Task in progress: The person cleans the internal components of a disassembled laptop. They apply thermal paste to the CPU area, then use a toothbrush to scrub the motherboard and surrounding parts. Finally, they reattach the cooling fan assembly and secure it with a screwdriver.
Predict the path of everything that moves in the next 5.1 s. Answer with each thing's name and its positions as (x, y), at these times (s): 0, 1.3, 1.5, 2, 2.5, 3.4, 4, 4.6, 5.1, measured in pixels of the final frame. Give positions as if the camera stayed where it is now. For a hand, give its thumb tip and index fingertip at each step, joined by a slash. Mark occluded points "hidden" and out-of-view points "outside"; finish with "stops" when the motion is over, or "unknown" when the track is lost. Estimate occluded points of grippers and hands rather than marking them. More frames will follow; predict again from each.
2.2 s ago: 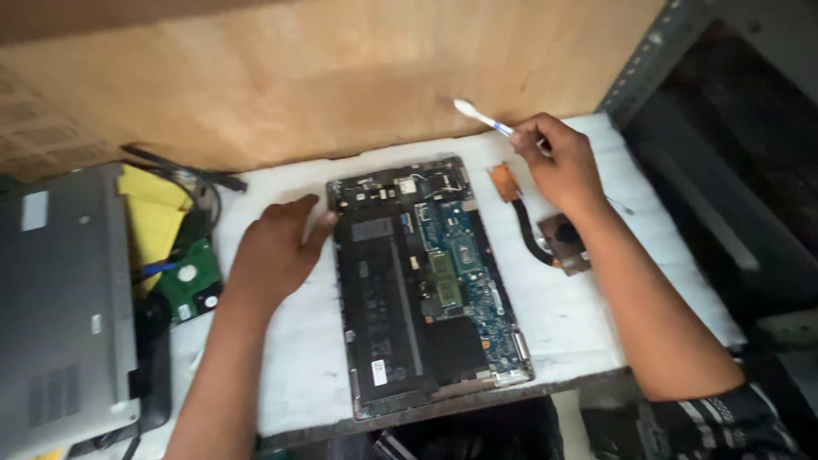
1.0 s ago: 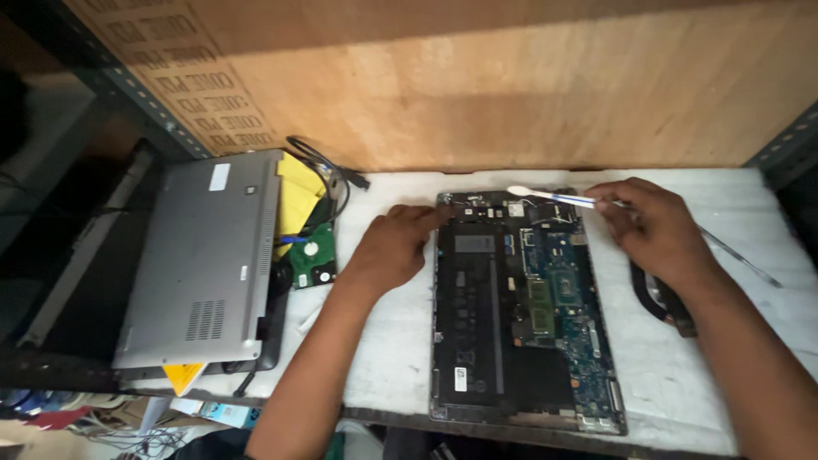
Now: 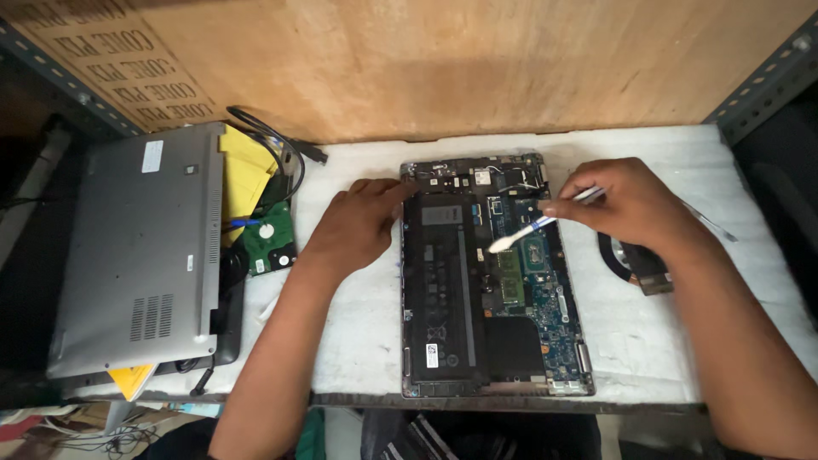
white and blue toothbrush: (555, 216) (554, 190) (557, 180) (558, 185) (536, 205) (542, 212) (577, 193) (598, 193) (608, 198)
left hand: (392, 216)/(412, 185) (396, 217)/(415, 185) (396, 218)/(415, 186) (400, 219)/(416, 186) (461, 233)/(458, 191) (464, 234)/(458, 224) (440, 216)/(438, 199) stops
right hand: (552, 212)/(563, 204) (559, 191)/(566, 179) (565, 183)/(567, 171) (569, 181)/(576, 169) (547, 199)/(544, 184) (527, 222)/(514, 207) (550, 202)/(546, 192) (566, 202)/(563, 189) (573, 206)/(571, 192)

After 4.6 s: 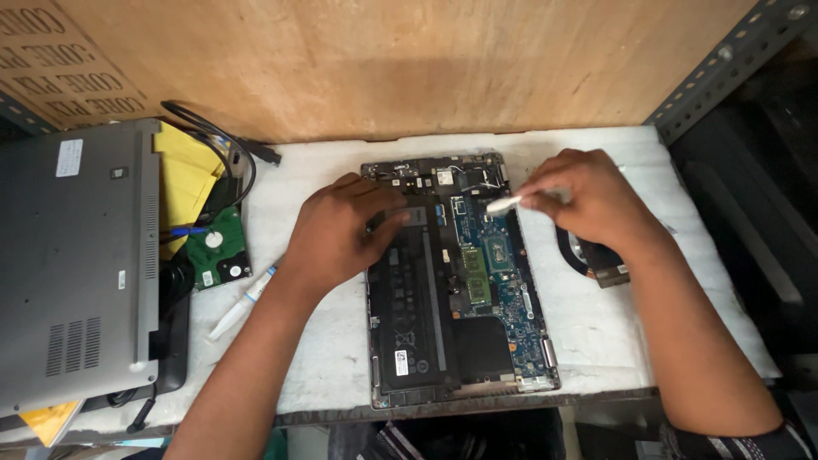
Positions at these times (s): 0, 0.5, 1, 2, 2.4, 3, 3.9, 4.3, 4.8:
right hand: (523, 202)/(520, 189) (529, 205)/(527, 191) (524, 198)/(524, 189) (521, 201)/(519, 191) (520, 205)/(516, 198) (520, 205)/(517, 196) (512, 219)/(506, 210) stops

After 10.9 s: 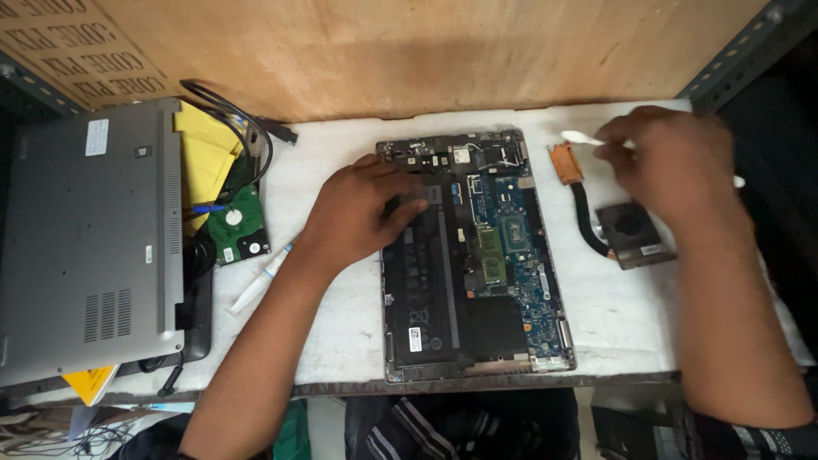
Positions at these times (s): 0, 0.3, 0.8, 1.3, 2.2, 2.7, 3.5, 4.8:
white and blue toothbrush: (645, 156) (664, 168) (670, 188) (667, 192) (659, 201) stops
cooling fan and heatsink assembly: (603, 227) (603, 227) (603, 227) (616, 231) (695, 176) (608, 200) (472, 219) (472, 223)
left hand: (419, 206)/(415, 193) (423, 204)/(420, 189) (423, 205)/(419, 190) (424, 206)/(420, 190) (418, 205)/(415, 190) (438, 216)/(437, 192) (463, 249)/(454, 199) (452, 239)/(450, 203)
right hand: (605, 151)/(602, 142) (631, 164)/(636, 153) (639, 177)/(644, 162) (570, 203)/(602, 195) (679, 136)/(694, 124) (613, 136)/(602, 114) (528, 180)/(530, 152) (523, 183)/(525, 157)

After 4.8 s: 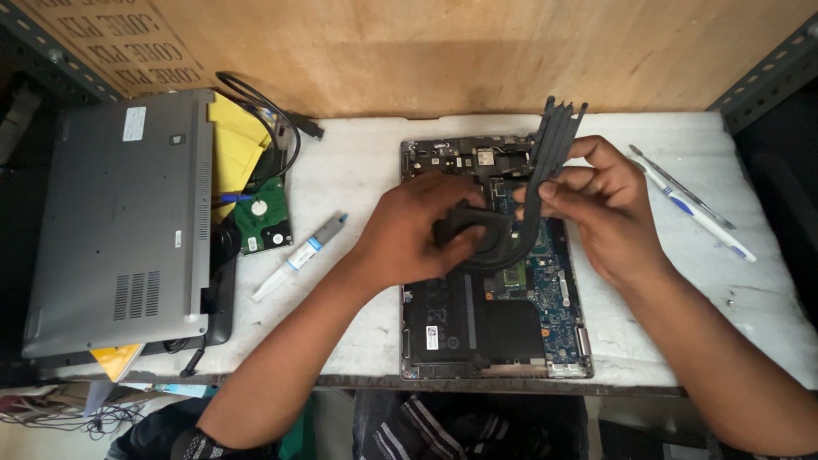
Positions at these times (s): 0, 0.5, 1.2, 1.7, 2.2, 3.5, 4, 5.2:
cooling fan and heatsink assembly: (519, 220) (521, 220) (521, 229) (525, 261) (541, 280) (536, 301) (539, 302) (547, 301)
left hand: (475, 238)/(476, 203) (473, 241)/(476, 204) (482, 236)/(483, 212) (487, 262)/(483, 257) (503, 278)/(503, 274) (503, 316)/(489, 305) (501, 317)/(495, 304) (504, 309)/(512, 293)
right hand: (550, 187)/(554, 161) (549, 187)/(553, 161) (548, 190)/(543, 163) (543, 216)/(534, 183) (553, 185)/(551, 166) (544, 217)/(540, 205) (545, 217)/(542, 210) (547, 211)/(545, 205)

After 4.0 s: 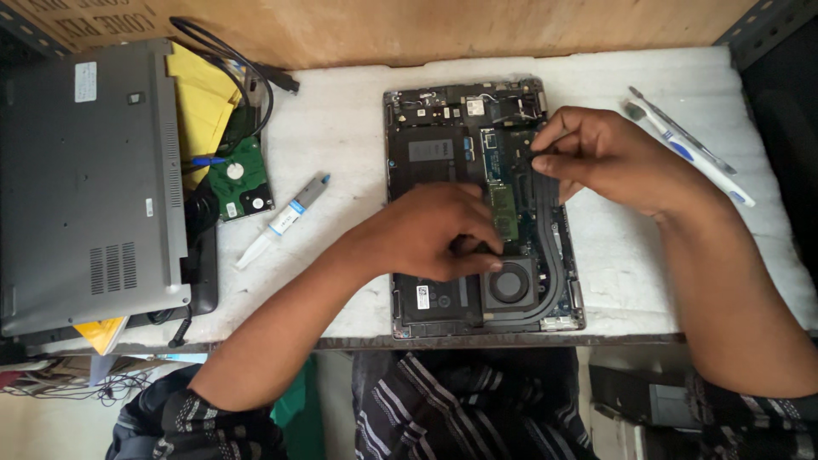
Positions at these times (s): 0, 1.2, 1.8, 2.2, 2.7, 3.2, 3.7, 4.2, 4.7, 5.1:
cooling fan and heatsink assembly: (532, 256) (543, 255) (568, 251) (556, 252) (547, 251) (530, 250) stops
black screwdriver: hidden hidden hidden hidden hidden (151, 330) (151, 330) (304, 322) (589, 91) (557, 153)
left hand: (492, 273)/(486, 260) (496, 265)/(504, 248) (515, 282)/(542, 256) (498, 272)/(503, 255) (486, 274)/(490, 262) (459, 201)/(446, 189) (441, 170)/(433, 159) (440, 158)/(430, 148) (478, 240)/(480, 219) (487, 275)/(486, 259)
right hand: (539, 165)/(535, 157) (541, 158)/(538, 152) (542, 159)/(542, 148) (545, 165)/(537, 151) (545, 170)/(532, 158) (540, 166)/(534, 154) (495, 164)/(486, 141) (336, 324)/(277, 291) (568, 109)/(573, 93) (546, 177)/(548, 157)

